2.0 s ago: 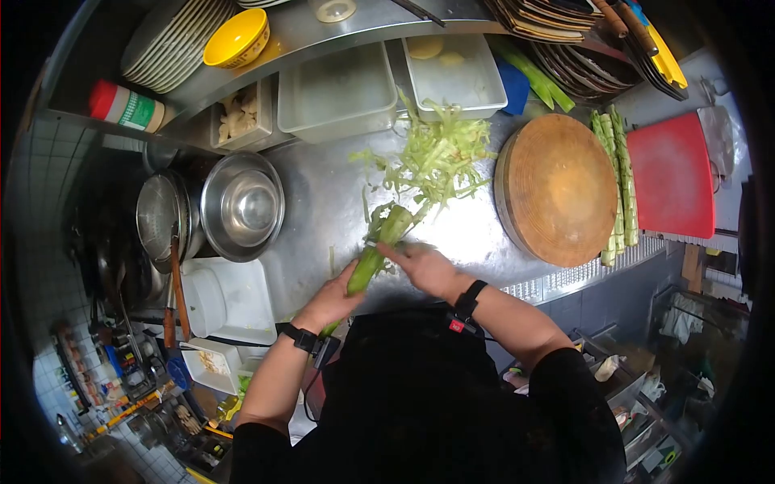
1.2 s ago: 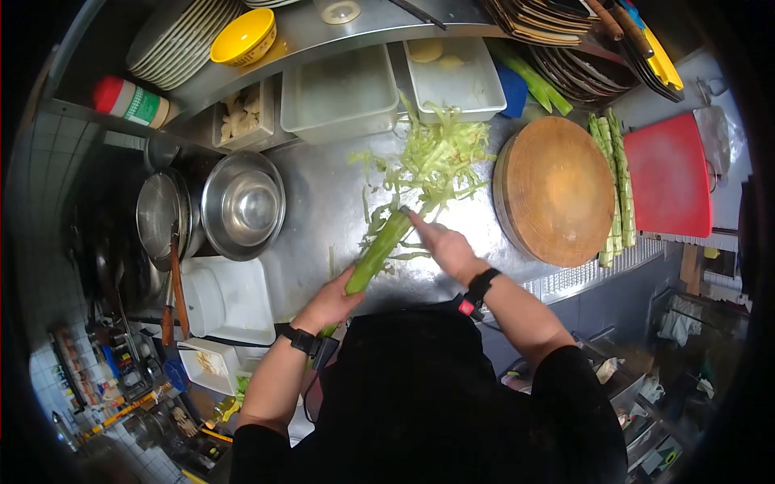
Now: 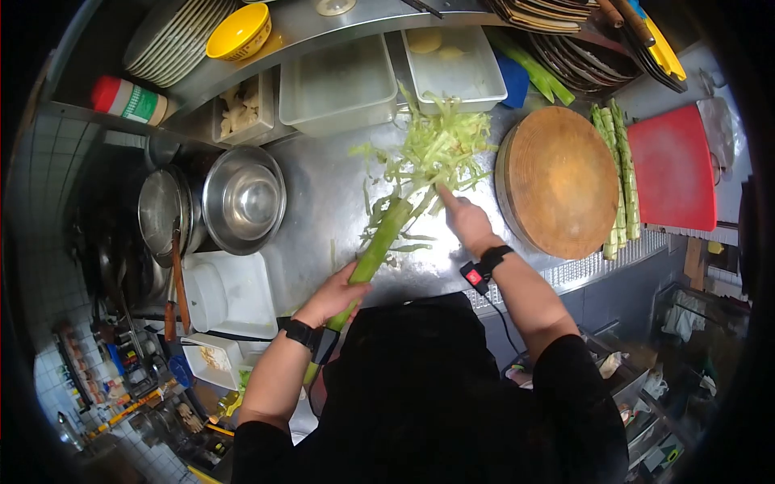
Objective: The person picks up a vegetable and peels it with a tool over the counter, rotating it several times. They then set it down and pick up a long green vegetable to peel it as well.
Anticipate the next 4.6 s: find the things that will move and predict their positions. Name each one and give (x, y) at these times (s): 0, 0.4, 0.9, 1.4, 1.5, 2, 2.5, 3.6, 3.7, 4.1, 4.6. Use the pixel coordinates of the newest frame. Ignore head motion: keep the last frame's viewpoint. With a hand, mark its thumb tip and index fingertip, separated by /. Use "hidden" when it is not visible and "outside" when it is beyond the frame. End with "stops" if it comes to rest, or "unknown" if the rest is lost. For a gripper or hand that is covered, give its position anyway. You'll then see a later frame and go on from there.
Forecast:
metal vegetable peeler: (438, 185) (403, 211) (421, 190) (399, 210) (396, 219) (423, 200) (392, 240) (385, 239) (412, 232) (414, 208) (422, 203)
left hand: (370, 286)/(370, 265) (368, 284)/(369, 272) (370, 280)/(357, 250) (367, 283)/(355, 252) (366, 284)/(355, 253) (362, 284)/(354, 252) (372, 287)/(368, 263) (375, 290)/(371, 269) stops
right hand: (445, 218)/(436, 193) (418, 237)/(406, 212) (438, 222)/(421, 196) (424, 235)/(405, 209) (424, 236)/(406, 210) (440, 224)/(425, 199) (422, 249)/(399, 227) (422, 252)/(400, 231) (433, 241)/(416, 216) (439, 234)/(419, 209) (439, 225)/(426, 201)

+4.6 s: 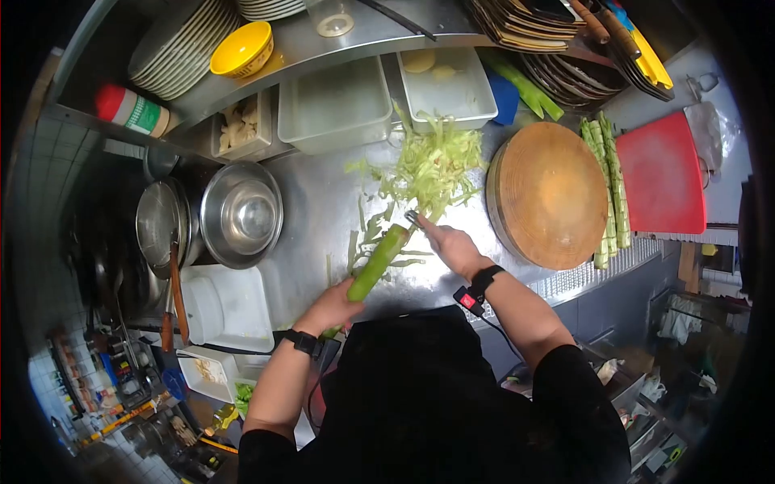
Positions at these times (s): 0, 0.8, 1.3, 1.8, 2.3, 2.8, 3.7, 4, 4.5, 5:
metal vegetable peeler: (415, 219) (380, 252) (418, 223) (410, 237) (385, 253) (371, 277) (412, 215) (388, 256) (409, 234) (428, 211)
left hand: (364, 306)/(362, 286) (366, 302)/(359, 270) (365, 303)/(359, 269) (370, 306)/(369, 279) (371, 306)/(370, 278) (373, 305)/(375, 282) (365, 320)/(374, 290) (374, 307)/(369, 299) (365, 310)/(361, 304) (362, 307)/(359, 294)
right hand: (433, 241)/(419, 217) (416, 264)/(394, 241) (437, 247)/(419, 222) (425, 256)/(409, 233) (417, 262)/(398, 240) (400, 294)/(378, 271) (432, 237)/(417, 213) (416, 267)/(397, 248) (426, 254)/(413, 232) (431, 236)/(430, 210)

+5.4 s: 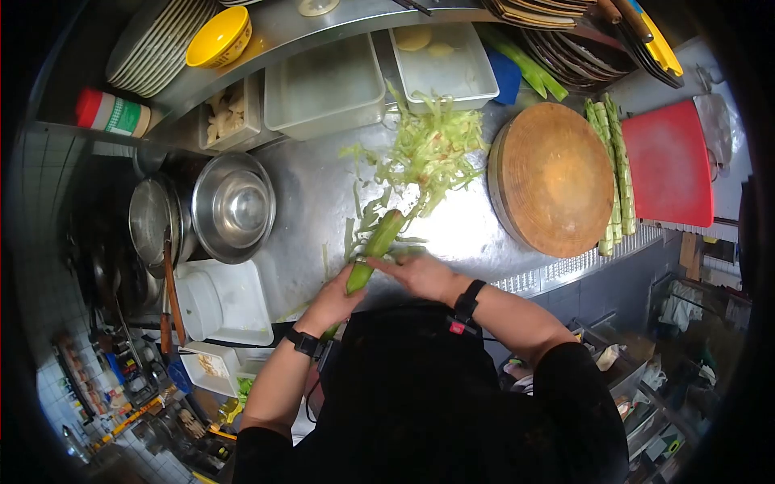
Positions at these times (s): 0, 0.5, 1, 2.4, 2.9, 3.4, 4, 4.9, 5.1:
metal vegetable peeler: (366, 259) (366, 256) (369, 253) (384, 238) (403, 215) (421, 195) (392, 241) (382, 266) (424, 184)
left hand: (365, 292)/(358, 264) (365, 290)/(355, 266) (359, 291)/(350, 262) (361, 293)/(359, 276) (367, 298)/(356, 276) (366, 302)/(367, 279) (364, 301)/(365, 280) (361, 312)/(366, 282) (356, 315)/(359, 287)
right hand: (406, 265)/(381, 245) (407, 266)/(379, 246) (407, 264)/(382, 245) (406, 259)/(386, 237) (417, 239)/(406, 212) (422, 231)/(412, 206) (408, 258)/(391, 235) (401, 264)/(381, 246) (434, 219)/(426, 191)

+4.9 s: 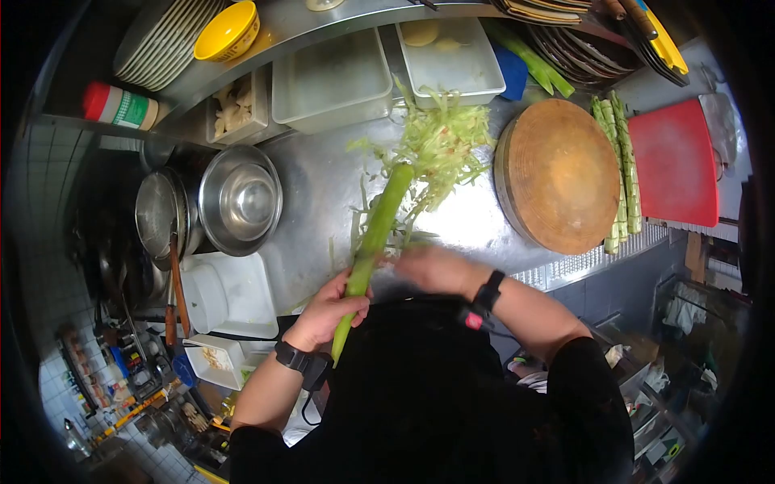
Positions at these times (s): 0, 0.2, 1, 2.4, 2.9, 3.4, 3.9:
long green celtuce stalk: (368, 254) (364, 258) (370, 256) (408, 226) (447, 225) (503, 229) (529, 241)
metal vegetable peeler: (387, 259) (431, 178) (413, 186) (468, 158) (525, 161) (591, 167) (617, 190)
left hand: (366, 304)/(372, 274) (361, 307)/(365, 279) (360, 304)/(357, 282) (370, 269)/(369, 247) (330, 260)/(314, 246) (358, 276)/(349, 260) (342, 231)/(341, 224)
right hand: (407, 257)/(387, 239) (440, 214)/(433, 185) (425, 211)/(421, 185) (458, 173)/(449, 179) (515, 180)/(507, 183) (593, 188)/(573, 175) (618, 207)/(597, 193)

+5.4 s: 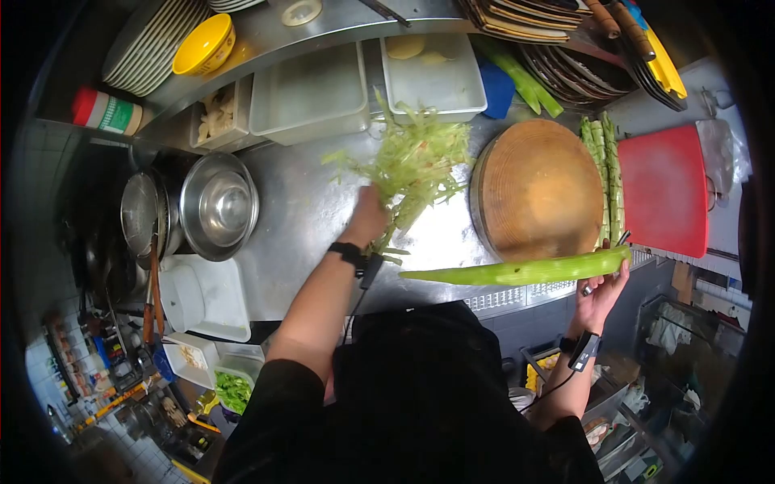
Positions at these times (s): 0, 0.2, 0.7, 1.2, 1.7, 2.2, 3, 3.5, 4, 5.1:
long green celtuce stalk: (523, 272) (528, 272) (420, 249) (335, 241) (345, 259) (350, 263) (343, 265) (334, 267) (335, 248) (366, 242)
metal vegetable peeler: (621, 241) (626, 240) (507, 169) (380, 191) (384, 230) (377, 252) (396, 216) (415, 211) (368, 223) (399, 219)
left hand: (380, 208)/(383, 183) (410, 213)/(420, 198) (353, 257)/(347, 216) (345, 263)/(326, 220) (347, 283)/(353, 252) (361, 284)/(359, 267) (355, 286)/(351, 266) (347, 283)/(348, 261) (349, 260)/(337, 222) (377, 260)/(373, 231)
right hand: (625, 259)/(605, 240) (627, 257)/(610, 239) (495, 196)/(484, 196) (389, 223)/(395, 188) (411, 245)/(392, 222) (407, 260)/(382, 240) (418, 236)/(406, 216) (425, 225)/(415, 202) (388, 249)/(378, 218) (413, 235)/(401, 210)

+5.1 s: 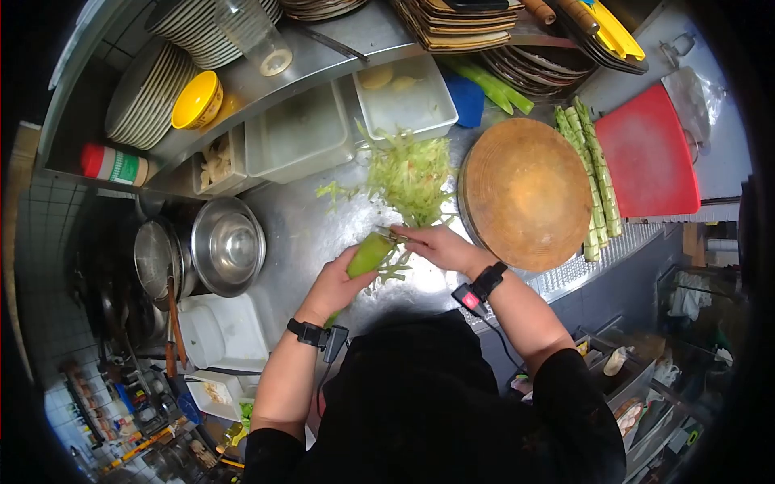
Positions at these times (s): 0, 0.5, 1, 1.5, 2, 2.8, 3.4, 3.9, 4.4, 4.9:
metal vegetable peeler: (392, 235) (381, 242) (393, 216) (395, 231) (395, 225) (390, 241) (379, 247) (381, 250) (385, 249) (390, 243)
left hand: (376, 275)/(369, 249) (375, 277)/(369, 253) (368, 268)/(357, 245) (369, 262)/(353, 243) (373, 267)/(359, 245) (374, 276)/(361, 250) (373, 284)/(367, 266) (375, 287)/(370, 272) (376, 290)/(364, 275) (375, 292)/(362, 276)
right hand: (408, 248)/(393, 226) (406, 253)/(385, 233) (411, 242)/(402, 215) (408, 249)/(401, 226) (411, 252)/(402, 230) (409, 258)/(394, 237) (403, 265)/(386, 239) (407, 265)/(388, 241) (410, 263)/(391, 241) (414, 262)/(398, 240)

